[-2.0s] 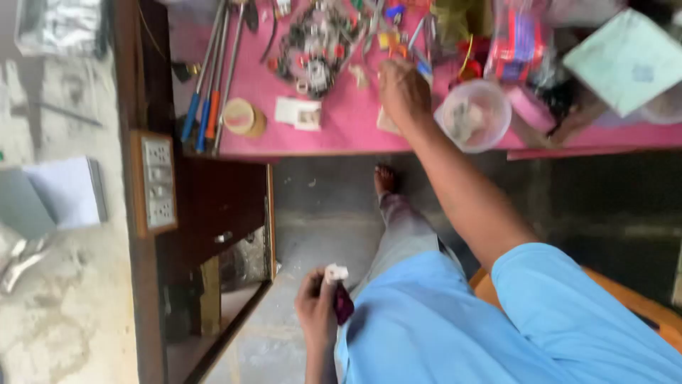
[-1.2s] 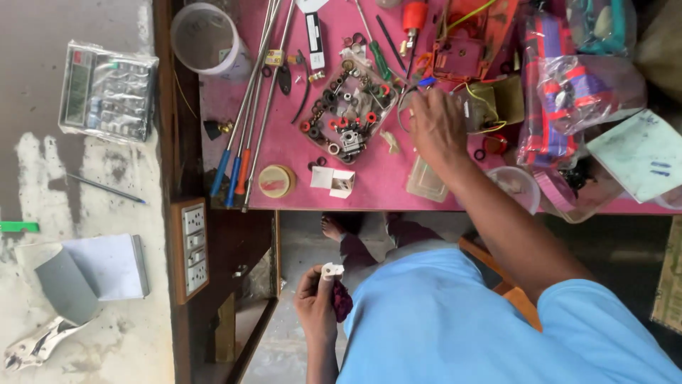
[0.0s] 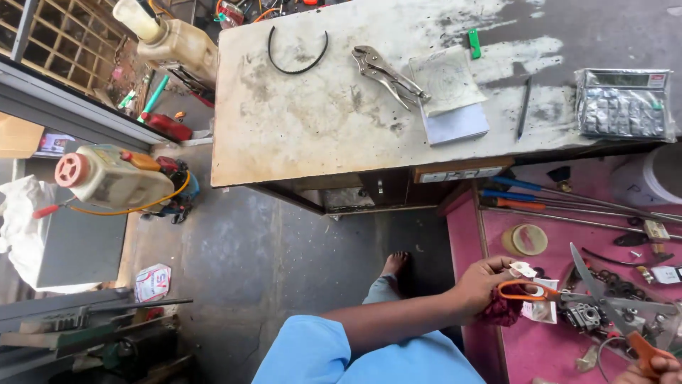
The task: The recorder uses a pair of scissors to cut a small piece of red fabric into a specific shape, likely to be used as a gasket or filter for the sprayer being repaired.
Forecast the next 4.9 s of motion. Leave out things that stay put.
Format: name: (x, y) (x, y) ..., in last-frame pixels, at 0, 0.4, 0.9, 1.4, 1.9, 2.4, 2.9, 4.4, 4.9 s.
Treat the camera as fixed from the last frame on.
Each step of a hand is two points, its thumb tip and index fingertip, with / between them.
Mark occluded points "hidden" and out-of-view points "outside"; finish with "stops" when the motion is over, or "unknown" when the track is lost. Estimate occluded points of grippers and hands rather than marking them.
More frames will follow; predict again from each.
orange-handled scissors: (597, 304) (595, 339) (584, 359) (592, 370) (548, 324) (448, 240) (377, 189) (491, 219) (528, 205)
dark red cloth rag: (501, 310) (541, 365) outside (534, 382) (510, 350) (432, 278) (329, 200) (387, 266) (436, 233)
small white gasket piece: (522, 270) (579, 338) outside outside (532, 324) (447, 254) (334, 175) (421, 241) (455, 222)
left hand: (516, 271)/(524, 271) (567, 333)/(572, 334) outside outside (524, 317)/(533, 318) (442, 249)/(450, 250) (326, 178)/(329, 174) (412, 239)/(419, 245) (447, 222)/(452, 219)
right hand: (677, 366)/(679, 373) (627, 379)/outside outside outside (535, 378)/(552, 350) (450, 292)/(468, 268) (379, 219)/(367, 210) (432, 248)/(450, 224) (467, 220)/(488, 207)

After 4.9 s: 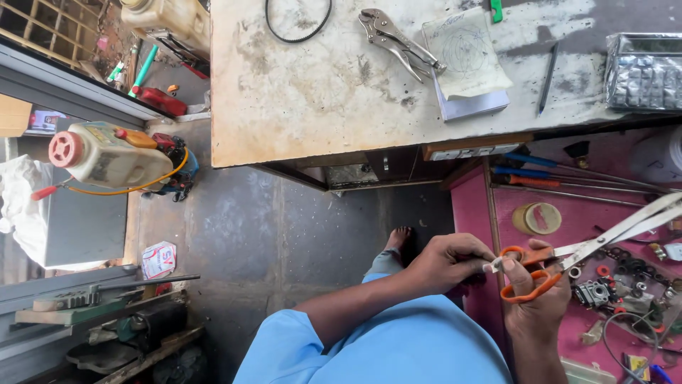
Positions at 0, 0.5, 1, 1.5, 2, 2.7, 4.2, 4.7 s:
orange-handled scissors: (586, 249) (414, 204) (346, 80) outside outside outside outside outside
dark red cloth rag: (474, 279) (344, 283) (190, 104) (165, 10) outside outside outside outside
small white gasket piece: (496, 265) (348, 245) (173, 68) outside outside outside outside outside
left hand: (487, 267)/(493, 263) (345, 251)/(349, 250) (173, 76)/(175, 74) outside outside outside outside outside
right hand: (510, 262)/(533, 244) (423, 238)/(436, 216) (351, 109)/(356, 88) (264, 17)/(272, 20) outside outside outside outside

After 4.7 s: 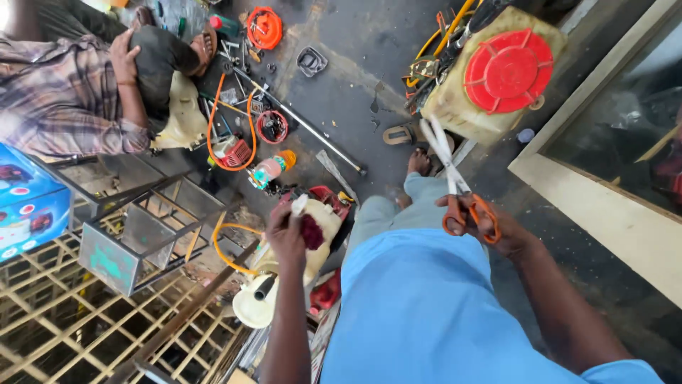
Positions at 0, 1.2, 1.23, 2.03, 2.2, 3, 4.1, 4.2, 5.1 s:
orange-handled scissors: (456, 183) (528, 296) (534, 302) (599, 287) (581, 277) (529, 243) (546, 247) (539, 250) (537, 250)
dark red cloth rag: (310, 231) (592, 253) (592, 257) (606, 244) (566, 225) (503, 211) (516, 227) (516, 227) (498, 223)
small white gasket piece: (299, 203) (641, 243) (642, 247) (680, 213) (640, 205) (569, 178) (601, 188) (594, 191) (576, 190)
left hand: (299, 204)/(298, 200) (627, 243)/(630, 241) (629, 245)/(631, 245) (677, 209)/(652, 223) (635, 195)/(617, 197) (561, 170)/(555, 176) (585, 195)/(570, 186) (579, 195)/(571, 190) (562, 192)/(549, 195)
right hand: (490, 221)/(446, 199) (475, 357)/(490, 276) (486, 359)/(498, 277) (556, 371)/(567, 271) (547, 372)/(539, 265) (493, 315)/(498, 238) (505, 313)/(515, 239) (495, 311)/(514, 237) (509, 308)/(508, 247)

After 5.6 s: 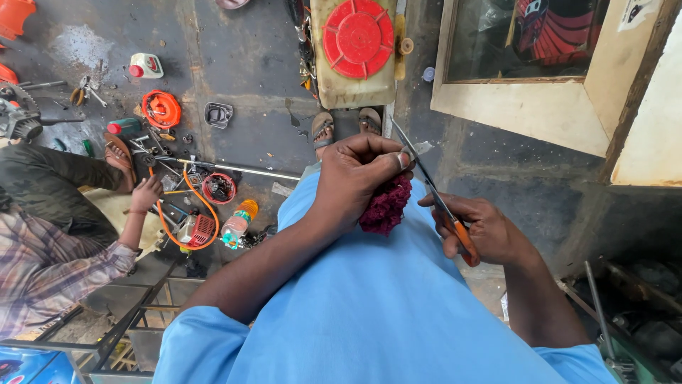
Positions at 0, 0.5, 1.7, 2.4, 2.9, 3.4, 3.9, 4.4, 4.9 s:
orange-handled scissors: (437, 195) (437, 193) (437, 195) (435, 193) (434, 190) (431, 190) (423, 159) (402, 127) (395, 128)
dark red cloth rag: (387, 206) (385, 207) (380, 205) (379, 202) (378, 200) (377, 199) (375, 175) (353, 146) (348, 146)
small white gasket piece: (416, 150) (413, 149) (410, 148) (410, 145) (409, 143) (409, 143) (405, 112) (378, 75) (371, 77)
left hand: (403, 157)/(405, 155) (403, 157)/(405, 162) (400, 156)/(398, 163) (399, 151)/(398, 159) (399, 149)/(396, 158) (398, 149)/(395, 158) (395, 119)/(394, 126) (365, 82)/(367, 91) (359, 85)/(359, 94)
right hand: (435, 252)/(421, 201) (437, 245)/(424, 203) (448, 251)/(424, 210) (448, 248)/(425, 210) (439, 241)/(426, 205) (447, 250)/(419, 208) (430, 216)/(409, 183) (406, 196)/(389, 152) (393, 189)/(386, 153)

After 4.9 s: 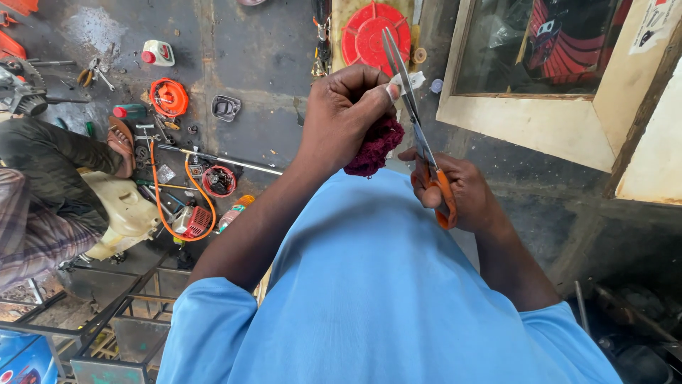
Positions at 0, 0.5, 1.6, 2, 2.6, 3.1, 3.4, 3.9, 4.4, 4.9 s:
orange-handled scissors: (420, 134) (420, 136) (419, 138) (418, 138) (410, 136) (407, 135) (403, 133) (400, 131) (400, 133) (402, 127)
small white gasket piece: (406, 82) (407, 86) (400, 96) (402, 97) (392, 95) (389, 95) (386, 95) (387, 94) (392, 93) (397, 90)
left hand: (393, 88)/(391, 98) (395, 91)/(392, 100) (393, 98)/(391, 106) (393, 99)/(390, 106) (386, 98)/(383, 106) (384, 99)/(382, 107) (382, 98)/(381, 106) (380, 97)/(376, 102) (379, 97)/(382, 96) (384, 95)/(386, 101)
right hand: (413, 194)/(407, 159) (424, 201)/(407, 159) (421, 198)/(409, 163) (419, 200)/(403, 163) (405, 193)/(397, 159) (405, 193)/(397, 159) (401, 191)/(394, 165) (416, 199)/(395, 157) (399, 207)/(392, 134) (400, 205)/(396, 126)

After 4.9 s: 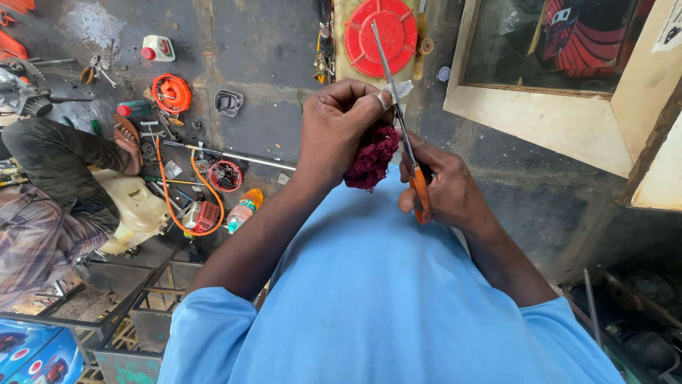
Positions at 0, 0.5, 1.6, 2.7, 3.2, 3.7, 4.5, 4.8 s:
dark red cloth rag: (372, 157) (370, 159) (360, 160) (355, 159) (351, 159) (352, 162) (363, 159) (370, 160)
small white gasket piece: (396, 91) (391, 104) (384, 109) (380, 106) (377, 106) (381, 108) stops
left hand: (383, 96)/(385, 102) (382, 104)/(384, 104) (371, 111)/(375, 110) (368, 109)/(372, 108) (366, 110)/(369, 109) (370, 112)/(373, 112) (379, 107)/(381, 102) (379, 107)/(379, 100)
right hand: (400, 210)/(397, 125) (421, 214)/(396, 136) (428, 209)/(394, 149) (415, 203)/(396, 132) (403, 187)/(394, 133) (412, 200)/(390, 129) (384, 195)/(399, 132) (379, 206)/(404, 124)

